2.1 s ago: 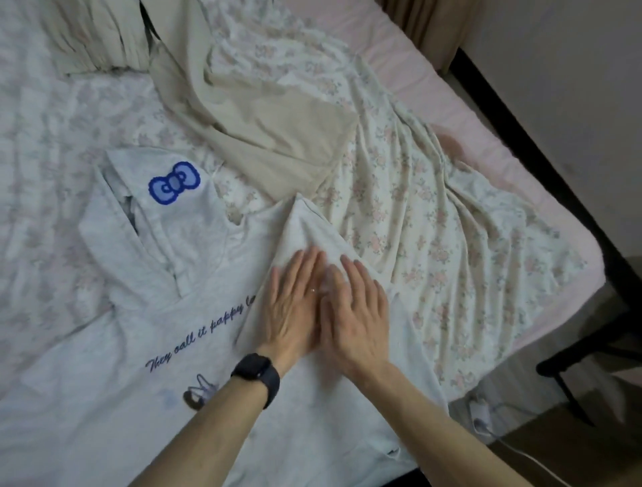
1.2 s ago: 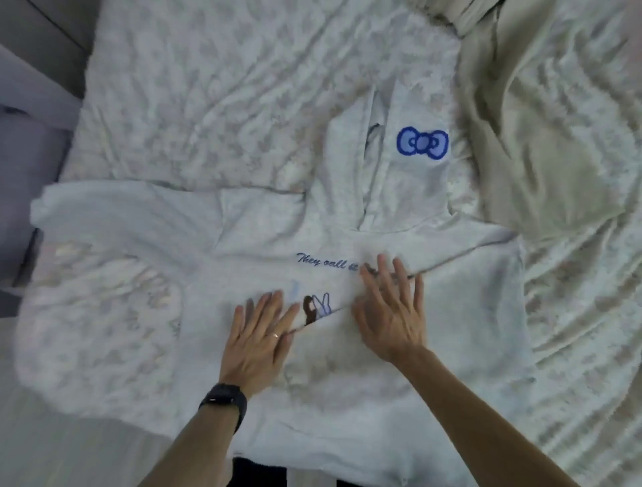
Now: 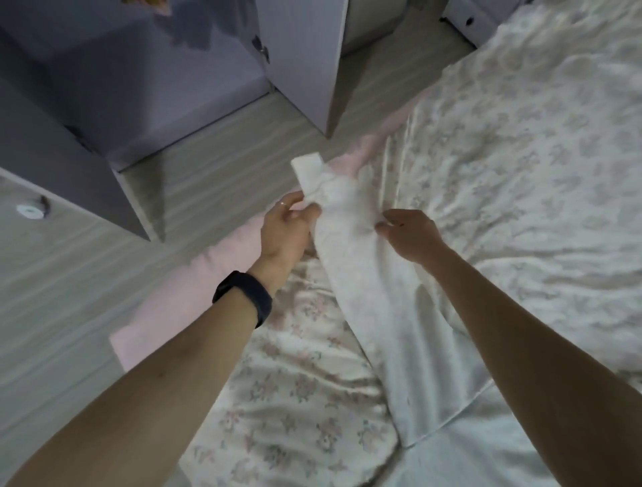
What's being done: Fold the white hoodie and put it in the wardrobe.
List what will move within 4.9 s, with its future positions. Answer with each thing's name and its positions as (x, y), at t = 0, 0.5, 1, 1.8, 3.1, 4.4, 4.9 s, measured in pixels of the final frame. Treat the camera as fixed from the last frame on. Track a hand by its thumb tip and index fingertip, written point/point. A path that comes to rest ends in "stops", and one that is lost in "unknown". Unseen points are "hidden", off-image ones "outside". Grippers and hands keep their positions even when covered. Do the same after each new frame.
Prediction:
white hoodie: (451, 422) outside outside outside outside outside outside
left hand: (319, 206)/(313, 195) outside outside (416, 469)/(430, 477) outside outside outside
right hand: (380, 225)/(376, 223) outside outside (523, 404)/(530, 411) outside outside outside

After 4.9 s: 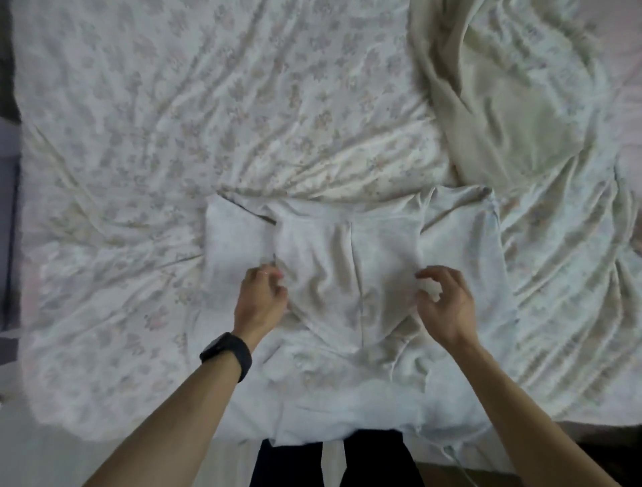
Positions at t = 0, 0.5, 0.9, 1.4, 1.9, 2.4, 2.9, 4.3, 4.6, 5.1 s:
white hoodie: (353, 321) (353, 316) (350, 313) (350, 313) (350, 313) (348, 324) (349, 347) (340, 396) (344, 361) (345, 322)
left hand: (279, 287)/(285, 282) (265, 182)/(256, 192) (342, 238)/(332, 204) (319, 313)/(308, 278) (247, 404)/(202, 394) (234, 456)/(223, 451) (234, 485)/(228, 472) (162, 366)/(163, 352) (175, 277)/(184, 292) (209, 239)/(202, 246)
right hand: (417, 293)/(415, 279) (409, 182)/(412, 193) (344, 233)/(350, 197) (342, 304)/(351, 265) (460, 382)/(500, 374) (443, 459)/(453, 453) (456, 484)/(463, 478) (548, 387)/(562, 399) (552, 283)/(530, 318) (498, 228)/(497, 241)

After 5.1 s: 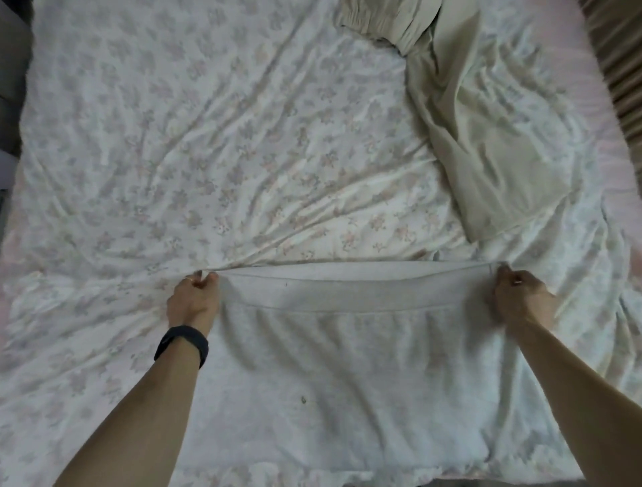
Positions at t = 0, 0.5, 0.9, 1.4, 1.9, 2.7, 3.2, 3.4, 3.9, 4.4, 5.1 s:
white hoodie: (356, 363) (357, 362) (357, 362) (357, 362) (376, 372) (385, 368) (373, 367) (397, 378) (421, 439) (307, 453) (240, 385)
left hand: (210, 271)/(201, 279) (356, 377)/(350, 331) (282, 341)/(266, 310) (343, 371)/(328, 337) (496, 392)/(476, 355) (505, 380)/(480, 342) (521, 416)/(524, 395) (552, 415)/(540, 393) outside/(584, 463) outside (181, 460)/(178, 449)
right hand: (507, 263)/(505, 277) (343, 378)/(349, 337) (424, 317)/(443, 288) (504, 360)/(511, 330) (555, 399)/(575, 432) (541, 276)/(543, 295) (521, 333)/(517, 335) (537, 335)/(530, 348) (521, 311)/(526, 311) (310, 309)/(325, 314) (180, 341)/(200, 347)

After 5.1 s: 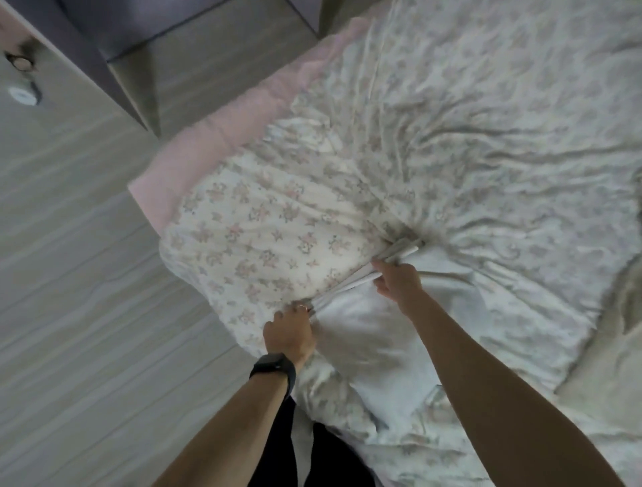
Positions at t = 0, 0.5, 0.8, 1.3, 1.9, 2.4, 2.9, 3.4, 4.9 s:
white hoodie: (396, 331) (406, 332) (398, 325) (397, 325) (397, 325) (396, 325) (404, 336) (408, 338) outside
left hand: (308, 323)/(300, 311) (406, 276)/(389, 262) (386, 247)/(377, 251) (392, 304)/(411, 280) (367, 279)/(363, 267) (372, 297)/(362, 288) (376, 304)/(373, 290) (392, 314)/(393, 300) (557, 317)/(554, 277)
right hand: (373, 262)/(374, 276) (458, 329)/(470, 327) (422, 321)/(456, 310) (402, 331)/(435, 321) (414, 349)/(452, 357) (422, 364)/(458, 349) (432, 375)/(467, 365) (429, 380)/(455, 372) outside

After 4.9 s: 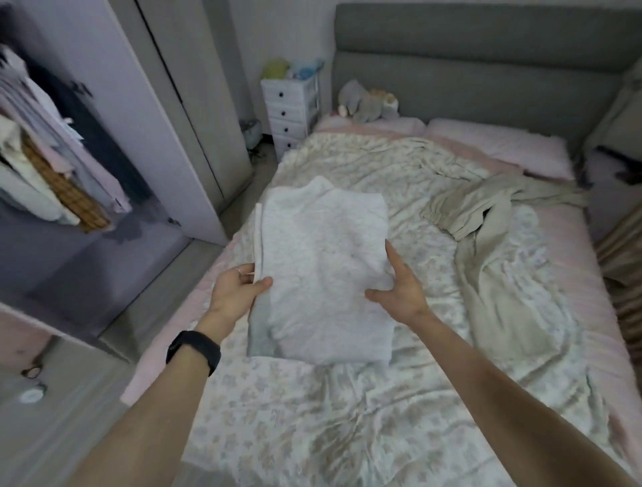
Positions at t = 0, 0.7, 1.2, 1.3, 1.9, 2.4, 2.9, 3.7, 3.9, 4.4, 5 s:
white hoodie: (321, 273) outside outside outside outside outside outside outside outside outside outside
left hand: (270, 284)/(267, 274) outside outside outside outside outside outside outside outside outside outside
right hand: (366, 292)/(387, 241) outside outside outside outside outside outside outside outside outside outside

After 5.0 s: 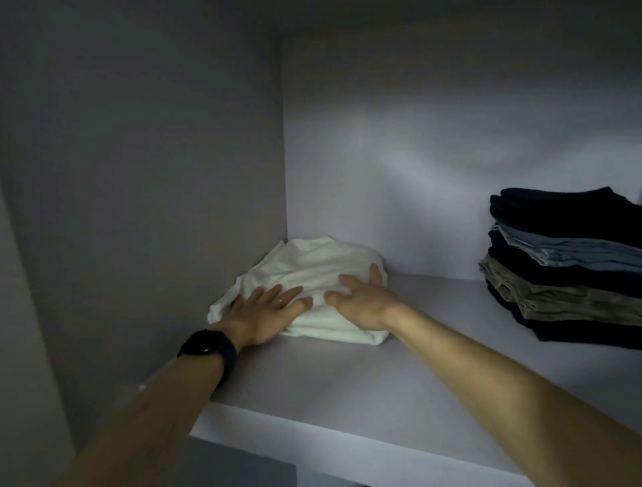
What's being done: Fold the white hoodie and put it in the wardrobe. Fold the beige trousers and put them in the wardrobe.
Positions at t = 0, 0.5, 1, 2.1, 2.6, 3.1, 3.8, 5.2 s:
left hand: (310, 300)/(303, 285) (322, 292)/(315, 281) (315, 286)/(308, 285) outside unknown
right hand: (326, 293)/(342, 273) (322, 286)/(334, 273) (315, 299)/(335, 280) outside unknown

